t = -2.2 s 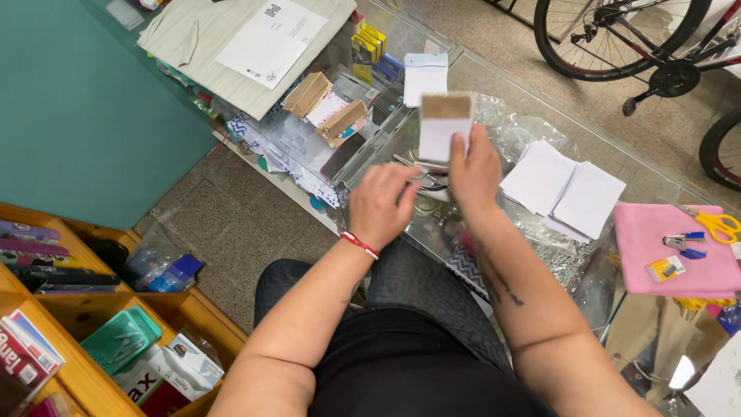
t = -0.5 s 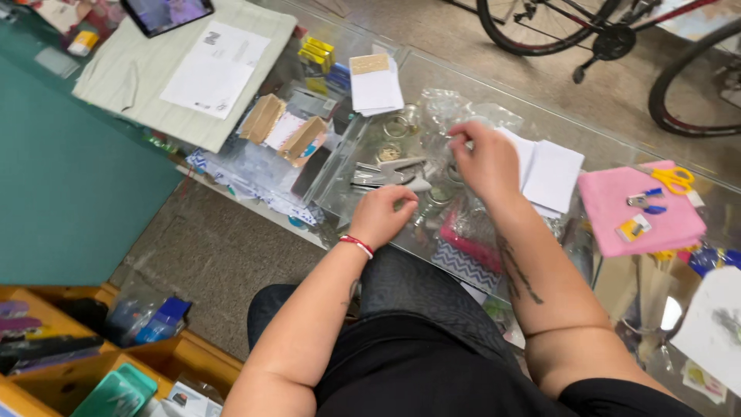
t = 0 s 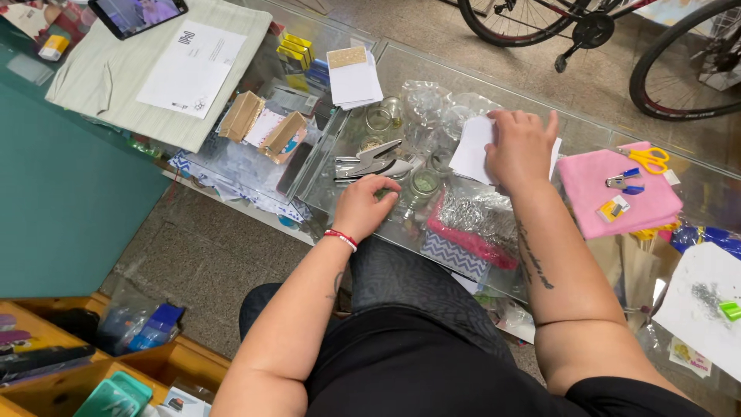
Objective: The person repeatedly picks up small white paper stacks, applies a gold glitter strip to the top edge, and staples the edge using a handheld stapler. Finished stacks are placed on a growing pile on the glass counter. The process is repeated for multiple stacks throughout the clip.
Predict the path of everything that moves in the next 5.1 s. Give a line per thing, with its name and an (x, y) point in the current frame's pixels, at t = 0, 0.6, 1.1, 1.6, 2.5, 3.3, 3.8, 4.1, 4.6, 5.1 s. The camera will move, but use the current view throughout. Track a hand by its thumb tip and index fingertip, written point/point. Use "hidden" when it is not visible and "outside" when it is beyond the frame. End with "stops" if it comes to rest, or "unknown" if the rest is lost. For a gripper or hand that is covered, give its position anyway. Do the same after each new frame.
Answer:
small white paper stack: hidden hidden hidden hidden (418, 182) (390, 183) (387, 181) (387, 177) (378, 174) (372, 176)
left hand: (393, 196)/(398, 192) (393, 196)/(398, 192) (392, 196)/(398, 192) (393, 197)/(398, 193) (403, 208)/(402, 185) (396, 195)/(393, 183) (390, 194)/(390, 178) (387, 192)/(389, 177) (380, 193)/(381, 182) (370, 188)/(369, 172)
right hand: (490, 149)/(492, 118) (490, 150)/(492, 121) (490, 150)/(493, 126) (490, 149)/(493, 127) (438, 171)/(433, 162) (399, 189)/(408, 153) (381, 185)/(397, 150) (380, 177)/(388, 151) (367, 181)/(381, 145) (387, 172)/(383, 163)

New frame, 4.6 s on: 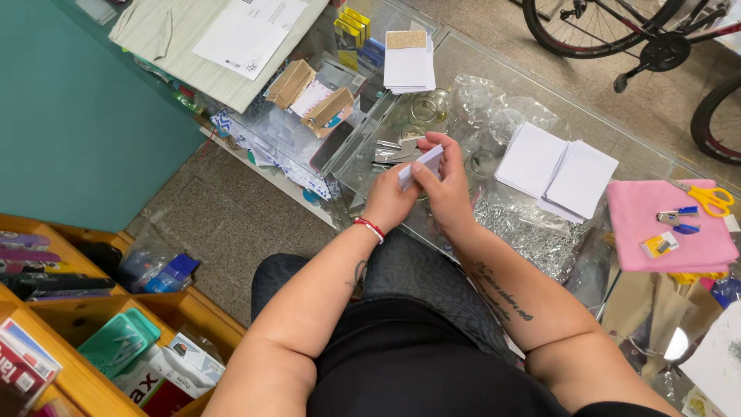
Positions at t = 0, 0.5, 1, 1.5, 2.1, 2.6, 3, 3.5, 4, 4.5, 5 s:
small white paper stack: (420, 164) (414, 165) (412, 165) (410, 167) (406, 170) (404, 173) (405, 174) (403, 175) (403, 180) (405, 183) (408, 165)
gold glitter strip: hidden hidden hidden hidden (336, 91) (316, 92) (395, 135) (396, 134) (401, 150) (398, 153) (386, 138)
left hand: (418, 184)/(420, 174) (409, 178)/(410, 161) (391, 174)/(399, 158) (328, 123)/(318, 96) (323, 113)/(323, 96) (308, 113)/(310, 100) (367, 140)/(376, 123) (367, 141)/(380, 131) (391, 158)/(391, 150) (400, 163)/(400, 150) (393, 146)/(393, 143)
right hand: (410, 169)/(430, 136) (430, 164)/(428, 154) (425, 166)/(420, 159) (427, 162)/(421, 155) (423, 166)/(417, 153) (421, 169)/(415, 155) (421, 169)/(416, 154) (420, 168)/(413, 155) (416, 169)/(408, 160) (416, 175)/(407, 159) (419, 166)/(418, 150)

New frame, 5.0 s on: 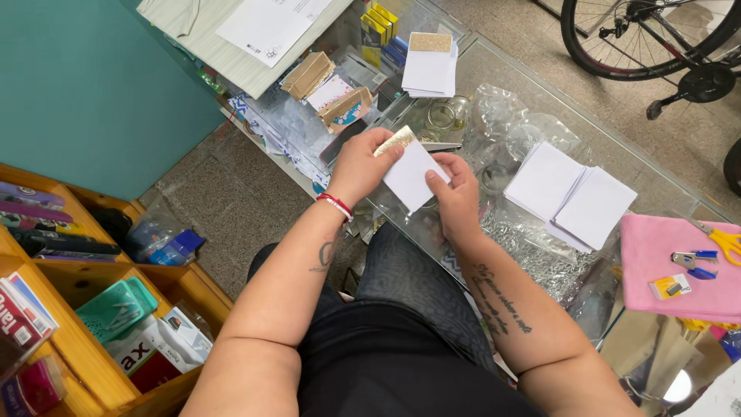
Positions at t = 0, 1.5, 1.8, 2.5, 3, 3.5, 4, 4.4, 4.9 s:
gold glitter strip: (395, 141) (392, 140) (392, 139) (390, 140) (397, 148) (399, 150) (399, 151) (399, 153) (391, 163)
left hand: (400, 150)/(401, 147) (401, 145)/(405, 145) (399, 143)/(403, 145) (403, 145)/(403, 147) (413, 154)/(412, 158) (415, 155)/(414, 159) (416, 157)/(413, 165) (410, 158)/(409, 166) (407, 156)/(407, 160)

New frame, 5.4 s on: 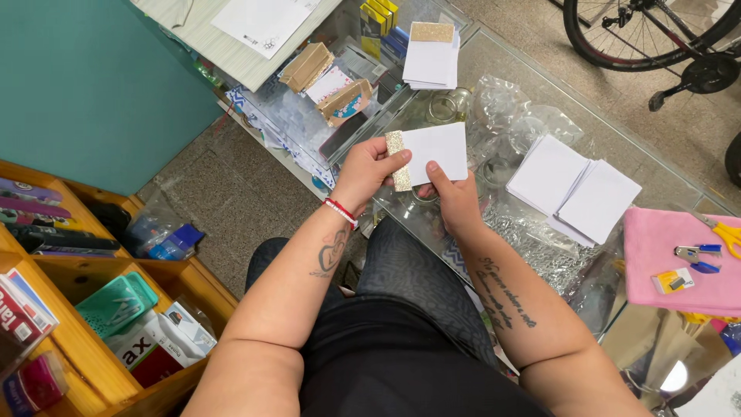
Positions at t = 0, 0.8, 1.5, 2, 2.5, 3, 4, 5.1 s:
small white paper stack: (428, 155) (414, 152) (339, 102) (369, 93) (394, 95) (401, 95) (399, 97) (364, 95)
gold glitter strip: (398, 160) (405, 186) (356, 138) (386, 129) (412, 130) (421, 131) (420, 132) (382, 130)
metal plier stapler: hidden hidden (409, 149) (409, 157) (414, 155) (425, 155) (427, 157) (404, 166)
left hand: (412, 153)/(409, 153) (401, 180)/(395, 179) (347, 131)/(341, 129) (376, 126)/(369, 124) (400, 127)/(393, 124) (410, 130)/(403, 128) (411, 133)/(404, 133) (381, 127)/(370, 122)
right hand: (429, 156)/(422, 176) (452, 154)/(438, 167) (400, 168)/(429, 126) (402, 164)/(406, 158) (411, 158)/(404, 169) (420, 159)/(417, 175) (417, 163)/(418, 177) (395, 182)/(415, 153)

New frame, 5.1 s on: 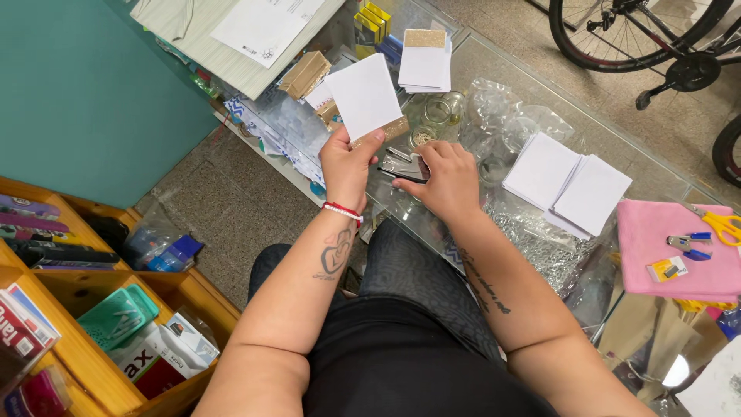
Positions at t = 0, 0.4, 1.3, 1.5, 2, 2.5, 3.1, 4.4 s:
small white paper stack: (366, 98) (373, 102) (419, 148) (421, 162) (466, 117) (447, 61) (419, 47) (433, 60)
gold glitter strip: (384, 132) (388, 137) (409, 152) (422, 155) (473, 85) (452, 30) (421, 21) (435, 34)
metal plier stapler: (405, 167) (404, 167) (421, 166) stops
left hand: (383, 129)/(372, 124) (388, 135)/(379, 129) (390, 149)/(397, 149) (408, 156)/(415, 150) (440, 195)/(438, 194) (437, 204)/(434, 206) (430, 200)/(428, 203) (441, 201)/(441, 201)
right hand: (398, 183)/(416, 154) (398, 186)/(415, 156) (415, 159)/(438, 124) (428, 160)/(425, 147) (479, 109)/(484, 99) (460, 54)/(459, 48) (429, 40)/(431, 38) (546, 148)/(552, 130)

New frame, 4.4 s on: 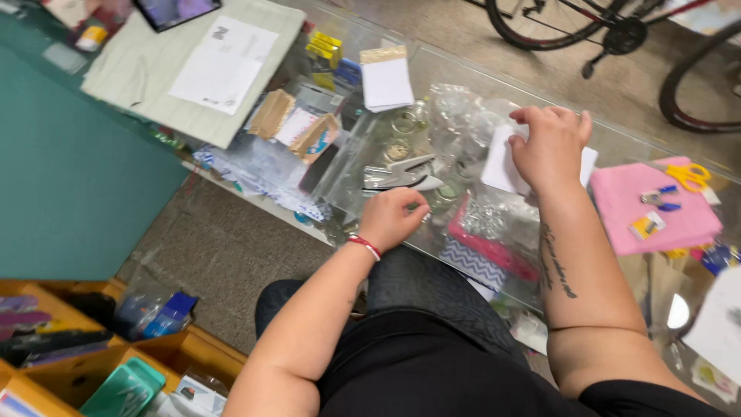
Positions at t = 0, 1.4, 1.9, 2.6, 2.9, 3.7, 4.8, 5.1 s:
left hand: (427, 210)/(426, 209) (427, 208)/(427, 208) (427, 207)/(427, 207) (427, 207)/(427, 207) (427, 207)/(428, 206) (425, 205)/(427, 204) (426, 206)/(433, 197) (423, 206)/(426, 189)
right hand: (512, 138)/(514, 121) (517, 159)/(521, 141) (523, 148)/(524, 128) (519, 150)/(523, 132) (519, 149)/(521, 132) (517, 151)/(519, 132) (419, 207)/(418, 194) (418, 212)/(433, 164)

